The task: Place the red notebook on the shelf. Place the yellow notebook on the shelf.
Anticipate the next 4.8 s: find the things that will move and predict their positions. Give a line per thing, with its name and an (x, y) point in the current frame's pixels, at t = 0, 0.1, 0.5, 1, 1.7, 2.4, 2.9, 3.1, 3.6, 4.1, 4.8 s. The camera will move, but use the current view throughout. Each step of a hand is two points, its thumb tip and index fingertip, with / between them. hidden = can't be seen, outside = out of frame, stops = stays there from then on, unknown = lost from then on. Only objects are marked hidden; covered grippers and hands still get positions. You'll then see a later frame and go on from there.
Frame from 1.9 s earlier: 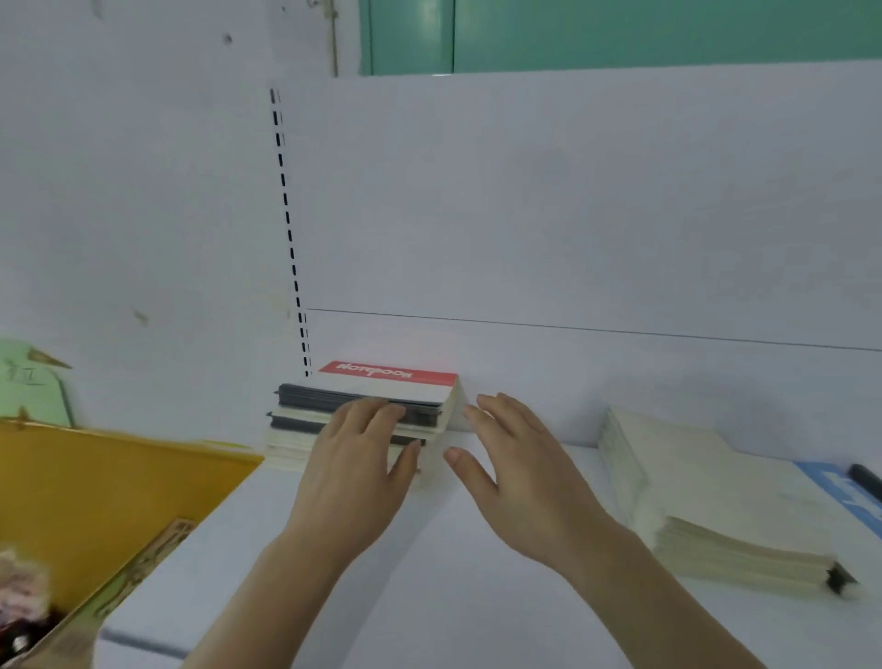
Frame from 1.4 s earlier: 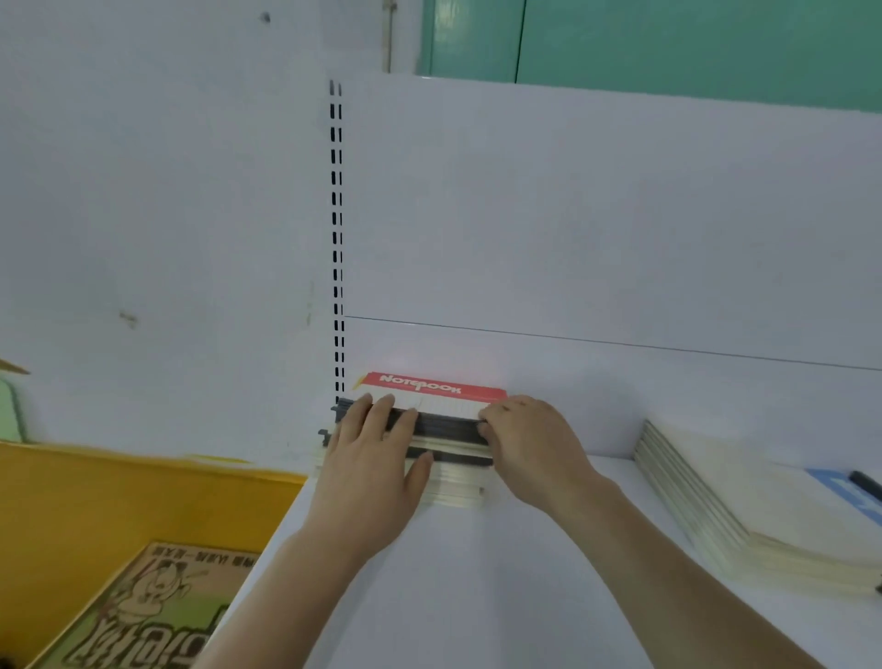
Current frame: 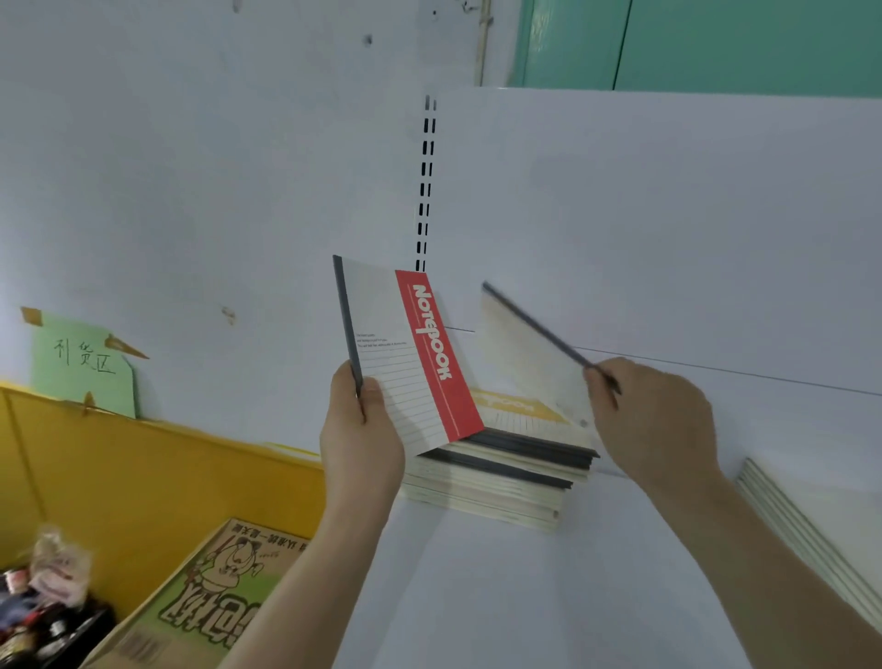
red and white notebook: (408, 356) (420, 358) (469, 355) (649, 398) hidden hidden hidden hidden hidden hidden hidden
red and white notebook: (540, 359) (547, 344) (523, 374) (749, 441) outside outside outside outside outside stops
left hand: (367, 373)/(375, 353) (380, 373)/(389, 350) (491, 392)/(506, 370) (681, 457)/(721, 456) outside outside outside outside outside outside (627, 640)/(552, 528)
right hand: (595, 371)/(600, 391) (592, 365)/(592, 381) (501, 467)/(506, 417) (837, 527)/outside unknown

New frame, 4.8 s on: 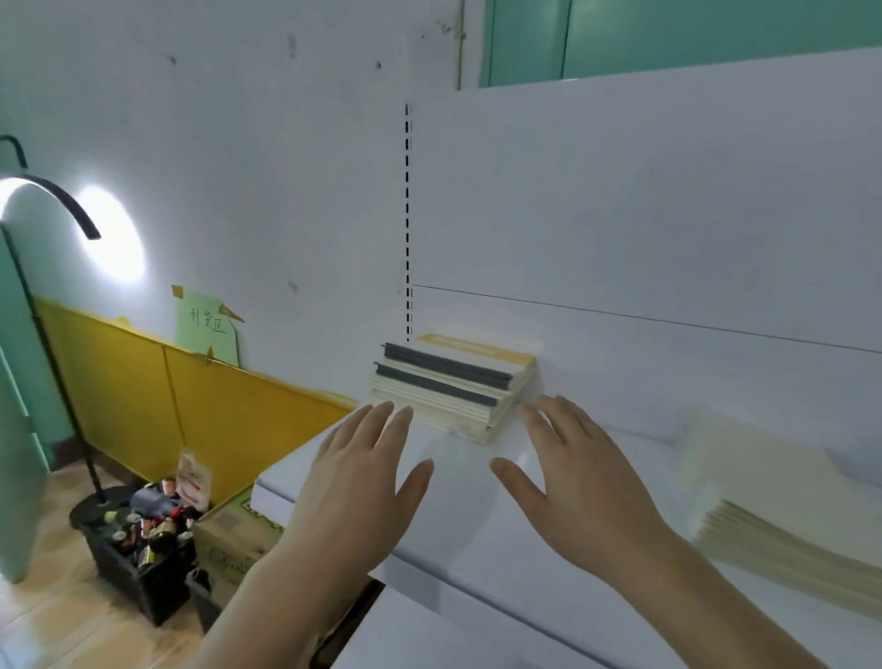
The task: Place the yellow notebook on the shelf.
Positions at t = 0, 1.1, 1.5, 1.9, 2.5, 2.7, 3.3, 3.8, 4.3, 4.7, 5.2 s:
yellow and white notebook: (462, 357) (486, 319) (442, 337) (415, 341) (410, 314) (410, 315) hidden hidden outside hidden hidden
yellow and white notebook: hidden (398, 324) (398, 324) (433, 340) (386, 302) (385, 311) (446, 366) (725, 489) hidden hidden outside
left hand: (431, 450)/(409, 389) (393, 320)/(405, 300) (367, 320)/(369, 303) (343, 321)/(350, 300) (367, 309)/(381, 297) (379, 329)/(379, 308) (431, 378)/(437, 348) (628, 478)/(653, 445) outside outside outside
right hand: (499, 453)/(520, 401) (442, 327)/(449, 341) (450, 359)/(471, 340) (473, 360)/(481, 377) (362, 356)/(395, 329) (379, 366)/(396, 334) (488, 421)/(539, 387) (753, 610)/outside unknown

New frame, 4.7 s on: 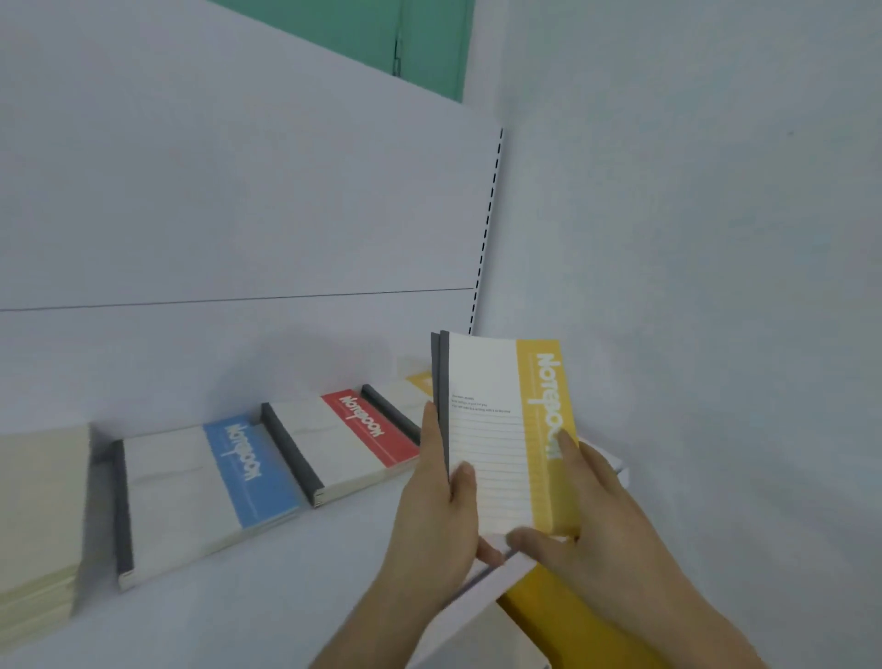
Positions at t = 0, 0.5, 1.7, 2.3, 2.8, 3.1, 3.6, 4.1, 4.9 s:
yellow and white notebook: (507, 433) (473, 398) (445, 405) (443, 406) (426, 401) stops
left hand: (467, 460)/(432, 386) (448, 414)/(421, 396) (456, 439)/(418, 430) (461, 441)/(417, 421) (398, 444)/(362, 424) outside unknown
right hand: (510, 529)/(555, 413) (501, 446)/(489, 382) (486, 434)/(459, 400) (486, 425)/(460, 390) (439, 453)/(407, 405) outside/(155, 528) unknown

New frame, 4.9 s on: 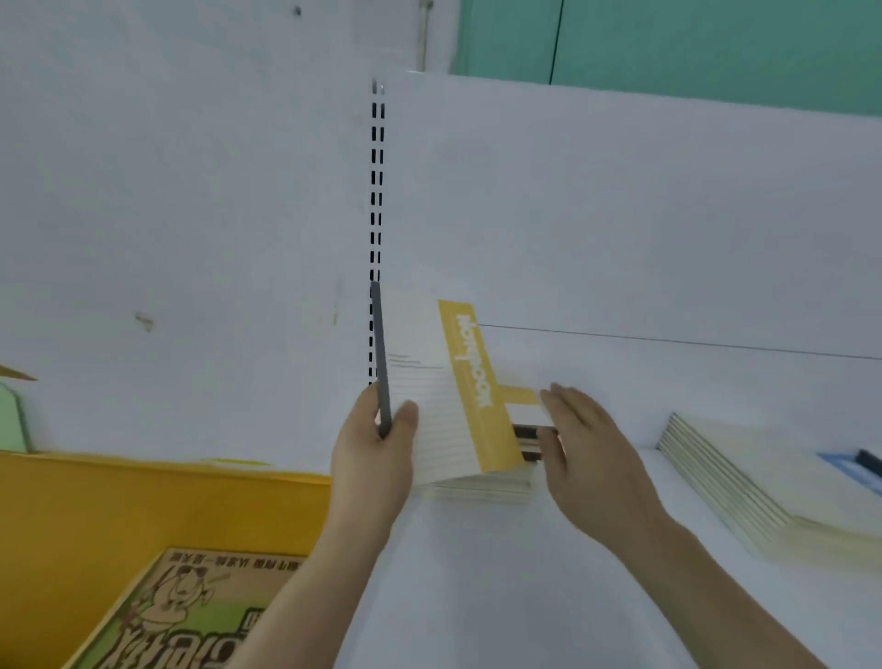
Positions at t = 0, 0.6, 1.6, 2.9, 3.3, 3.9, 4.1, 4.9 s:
yellow and white notebook: (441, 389) (389, 392) hidden hidden hidden hidden hidden hidden
yellow and white notebook: (521, 407) (501, 355) (595, 479) outside outside outside outside outside
left hand: (405, 398)/(414, 382) (348, 399)/(360, 378) (560, 490)/(563, 445) outside outside outside outside outside
right hand: (543, 423)/(543, 393) (560, 360)/(563, 384) (643, 545)/(680, 484) outside outside outside outside outside

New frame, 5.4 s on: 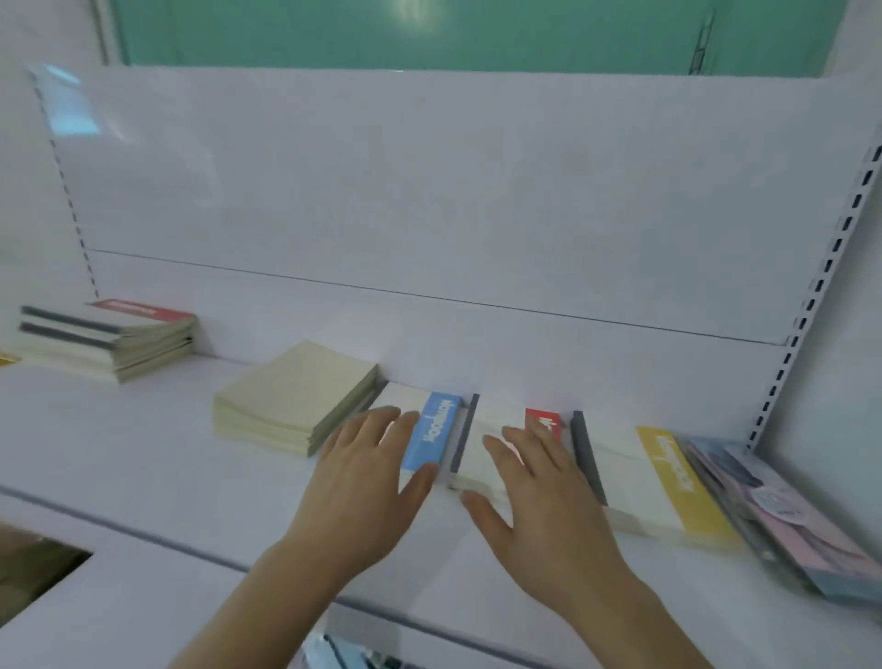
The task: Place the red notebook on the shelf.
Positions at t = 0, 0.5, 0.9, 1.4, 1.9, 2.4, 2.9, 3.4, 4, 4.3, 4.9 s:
red and white notebook: (113, 316) (113, 316) (113, 316) (113, 316) (56, 286) (72, 312) (44, 300) (20, 267) (69, 297) (103, 317) hidden
red and white notebook: hidden hidden hidden hidden (11, 284) (108, 313) (62, 263) (2, 280) (51, 325) (94, 357) (350, 458)
left hand: (434, 456)/(417, 404) (7, 440)/(9, 382) outside (26, 327)/(40, 300) outside/(35, 277) outside outside outside outside/(4, 282) (40, 367)/(59, 313) (262, 476)/(280, 396)
right hand: (468, 485)/(485, 439) (12, 465)/(111, 398) (10, 370)/(72, 336) (76, 324)/(119, 321) outside/(15, 310) (88, 326)/(122, 318) (55, 262)/(65, 279) outside outside/(49, 326) outside/(35, 369) (257, 590)/(357, 540)

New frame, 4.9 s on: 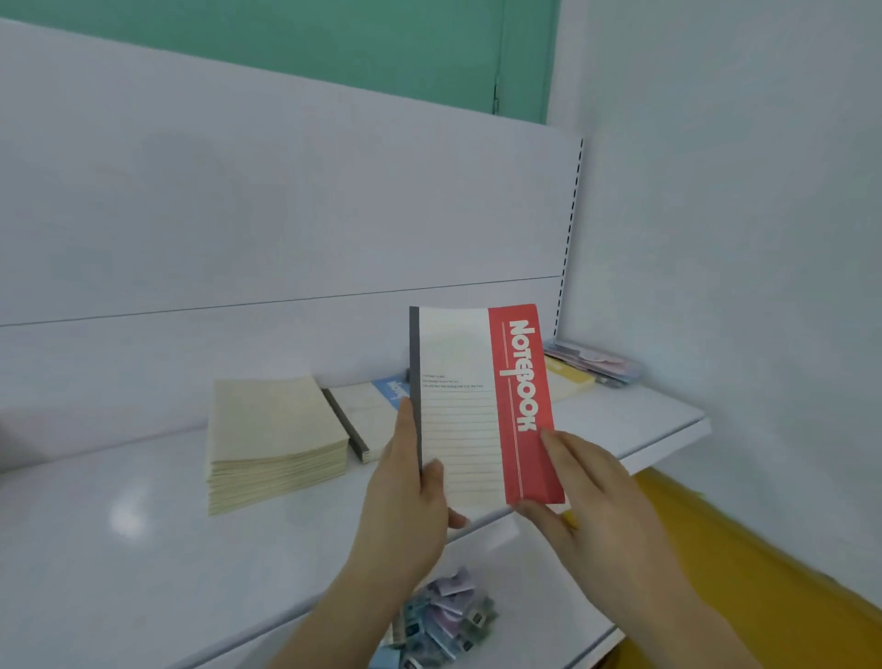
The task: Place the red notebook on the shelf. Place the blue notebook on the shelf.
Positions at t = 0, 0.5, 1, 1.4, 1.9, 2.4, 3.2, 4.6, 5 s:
red and white notebook: (482, 408) (491, 373) (471, 392) (469, 390) (467, 391) (462, 390) (462, 390) hidden hidden
left hand: (434, 455)/(433, 382) (495, 407)/(473, 363) (487, 410)/(461, 413) (482, 406)/(456, 401) (477, 414)/(451, 404) (479, 388)/(446, 376) (158, 557)/(79, 528) outside outside
right hand: (517, 504)/(543, 438) (530, 414)/(539, 387) (516, 407)/(513, 395) (522, 387)/(505, 395) (514, 406)/(494, 382) (513, 397)/(499, 381) (246, 544)/(246, 495) outside outside

